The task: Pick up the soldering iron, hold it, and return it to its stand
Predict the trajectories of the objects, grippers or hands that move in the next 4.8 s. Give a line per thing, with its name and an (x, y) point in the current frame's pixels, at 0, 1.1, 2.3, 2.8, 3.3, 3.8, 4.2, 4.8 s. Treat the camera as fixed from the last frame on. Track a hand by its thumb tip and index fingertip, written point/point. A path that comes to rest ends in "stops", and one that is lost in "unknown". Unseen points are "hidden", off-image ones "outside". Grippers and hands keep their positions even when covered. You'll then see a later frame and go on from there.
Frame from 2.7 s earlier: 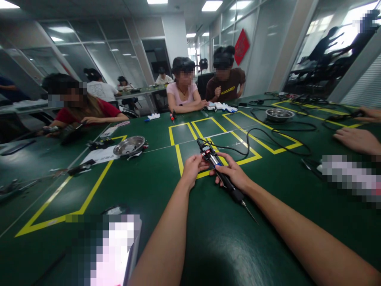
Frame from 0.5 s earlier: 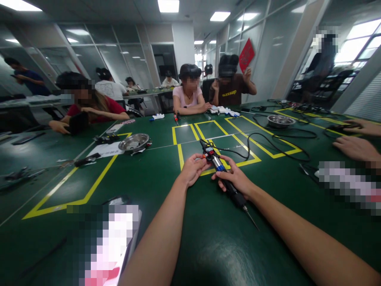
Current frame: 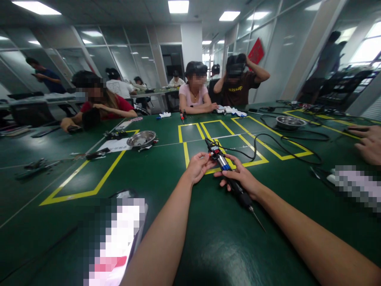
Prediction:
black corded electric screwdriver with blue band: (230, 175) (279, 145) (225, 171) (225, 172) (226, 173) (227, 174) (238, 164) (277, 145)
left hand: (211, 156)/(208, 157) (210, 157)/(209, 158) (201, 149)/(205, 154) (207, 154)/(205, 157) (207, 154)/(206, 158) (208, 154)/(207, 159) (204, 153)/(204, 156) (208, 157)/(204, 155)
right hand: (224, 173)/(225, 157) (275, 148)/(267, 145) (218, 165)/(219, 160) (220, 169)/(219, 161) (222, 169)/(222, 153) (222, 170)/(221, 153) (230, 160)/(232, 147) (274, 148)/(264, 144)

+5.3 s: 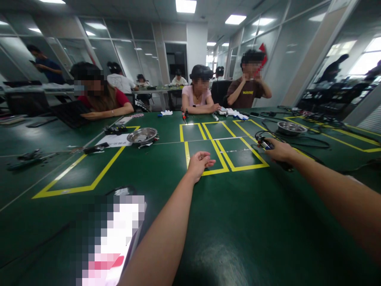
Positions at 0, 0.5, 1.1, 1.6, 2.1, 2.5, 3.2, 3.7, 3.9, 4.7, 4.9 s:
black corded electric screwdriver with blue band: (274, 152) (234, 174) (237, 175) (236, 177) (237, 177) (236, 177) (237, 176) (235, 175) (245, 169) (280, 149) (282, 150)
left hand: (209, 157)/(209, 155) (215, 153)/(215, 158) (214, 154)/(215, 158) (216, 155)/(215, 160) (215, 157)/(216, 160) (217, 157)/(215, 162) (217, 158)/(213, 158) (219, 156)/(218, 160) (216, 156)/(214, 157) (215, 160)/(214, 158) (213, 160)/(214, 158)
right hand: (265, 152)/(266, 140) (230, 171)/(228, 155) (235, 169)/(232, 153) (235, 171)/(233, 154) (236, 171)/(232, 154) (234, 173)/(231, 155) (235, 174)/(230, 156) (232, 172)/(231, 155) (239, 163)/(241, 149) (277, 151)/(268, 149) (281, 151)/(269, 147)

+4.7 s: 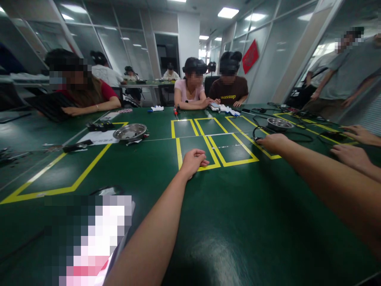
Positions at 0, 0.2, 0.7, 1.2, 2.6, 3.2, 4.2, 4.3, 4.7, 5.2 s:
black corded electric screwdriver with blue band: (269, 145) (270, 145) (264, 144) (225, 161) (222, 170) (223, 171) (220, 174) (219, 175) (221, 172) (255, 150)
left hand: (206, 157)/(205, 155) (205, 156)/(205, 155) (205, 156)/(205, 155) (201, 149)/(203, 153) (202, 152)/(204, 150) (203, 152)/(203, 151) (204, 153)/(204, 148) (204, 153)/(203, 147) (205, 152)/(202, 147) (202, 151)/(201, 152)
right hand: (266, 147)/(258, 145) (270, 147)/(259, 143) (264, 146)/(254, 140) (218, 158)/(218, 142) (219, 166)/(218, 149) (221, 153)/(210, 165) (213, 170)/(213, 158) (211, 175)/(216, 153) (216, 172)/(217, 151) (247, 151)/(247, 137)

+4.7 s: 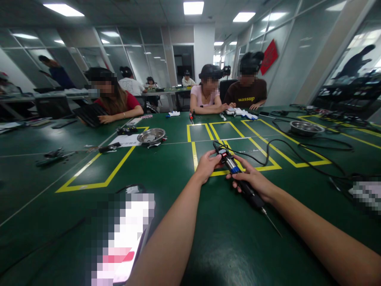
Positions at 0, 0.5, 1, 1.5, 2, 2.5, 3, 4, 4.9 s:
black corded electric screwdriver with blue band: (239, 177) (276, 156) (290, 149) (288, 150) (273, 156) (240, 177) (241, 176) (240, 175) (240, 179)
left hand: (222, 156)/(219, 151) (219, 155)/(218, 156) (220, 157)/(219, 157) (220, 157)/(219, 157) (223, 158)/(222, 160) (221, 153)/(221, 157) stops
right hand: (235, 177)/(235, 156) (267, 156)/(267, 142) (285, 152)/(274, 146) (286, 152)/(275, 145) (263, 154)/(265, 139) (235, 171)/(237, 153) (237, 171)/(238, 152) (237, 173)/(237, 153) (235, 174)/(234, 154)

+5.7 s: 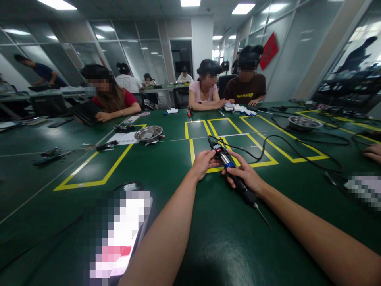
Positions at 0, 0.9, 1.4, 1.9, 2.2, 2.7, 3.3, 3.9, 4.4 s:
black corded electric screwdriver with blue band: (235, 174) (234, 174) (255, 158) (286, 144) (284, 145) (267, 150) (236, 170) stops
right hand: (229, 169)/(228, 150) (228, 168)/(228, 152) (246, 158)/(247, 143) (281, 147)/(271, 138) (279, 148)/(269, 142) (258, 147)/(259, 136) (230, 165)/(230, 150) stops

